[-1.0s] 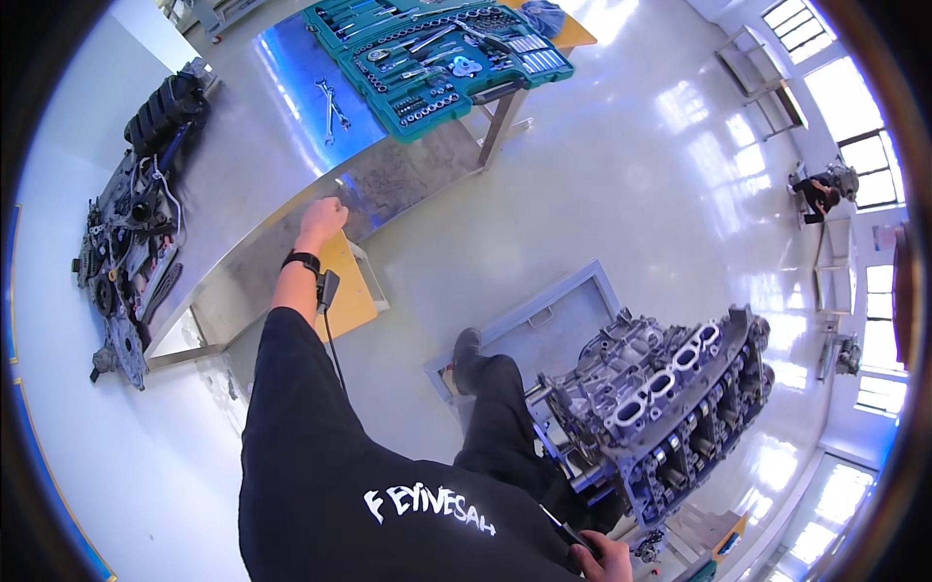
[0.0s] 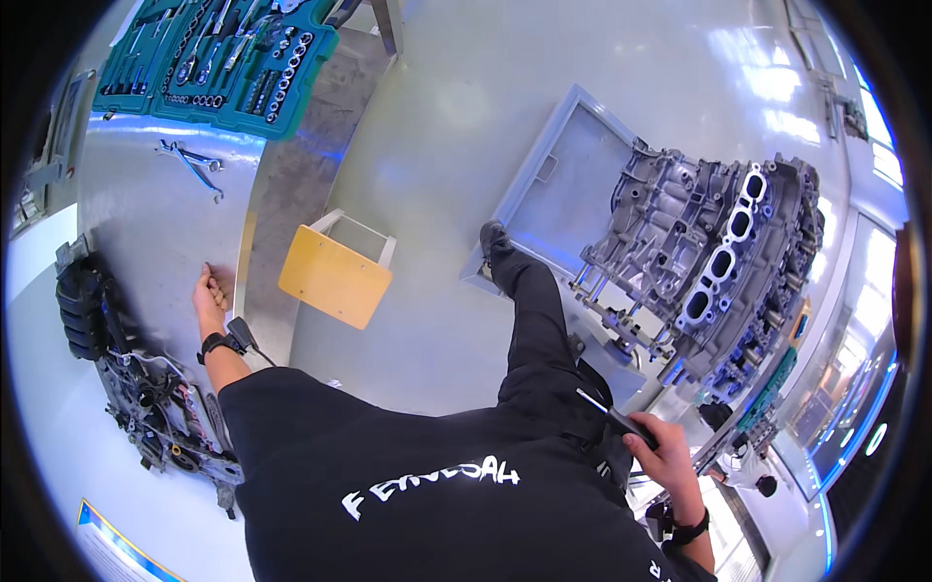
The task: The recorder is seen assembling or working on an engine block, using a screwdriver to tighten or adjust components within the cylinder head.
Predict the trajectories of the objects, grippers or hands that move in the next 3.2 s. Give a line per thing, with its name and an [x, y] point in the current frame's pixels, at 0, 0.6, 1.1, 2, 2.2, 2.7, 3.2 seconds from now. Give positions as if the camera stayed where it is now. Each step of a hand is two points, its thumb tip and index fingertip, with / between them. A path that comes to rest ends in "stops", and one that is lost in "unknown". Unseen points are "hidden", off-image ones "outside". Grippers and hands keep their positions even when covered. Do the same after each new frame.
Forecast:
black-handled screwdriver: [619, 419] [476, 436] [435, 412] [445, 198] [448, 206] [421, 203] [408, 201]
small chrome socket: hidden [189, 256] [227, 259] [188, 113] [193, 116] [198, 122] [200, 124]
left hand: [202, 257]/[208, 279] [178, 238]/[190, 256] [207, 247]/[221, 253] [183, 114]/[189, 102] [192, 114]/[190, 109] [195, 125]/[196, 115] [205, 122]/[203, 117]
right hand: [625, 436]/[630, 418] [479, 443]/[484, 433] [438, 422]/[446, 409] [455, 207]/[464, 193] [460, 210]/[467, 198] [428, 208]/[440, 195] [414, 207]/[425, 189]

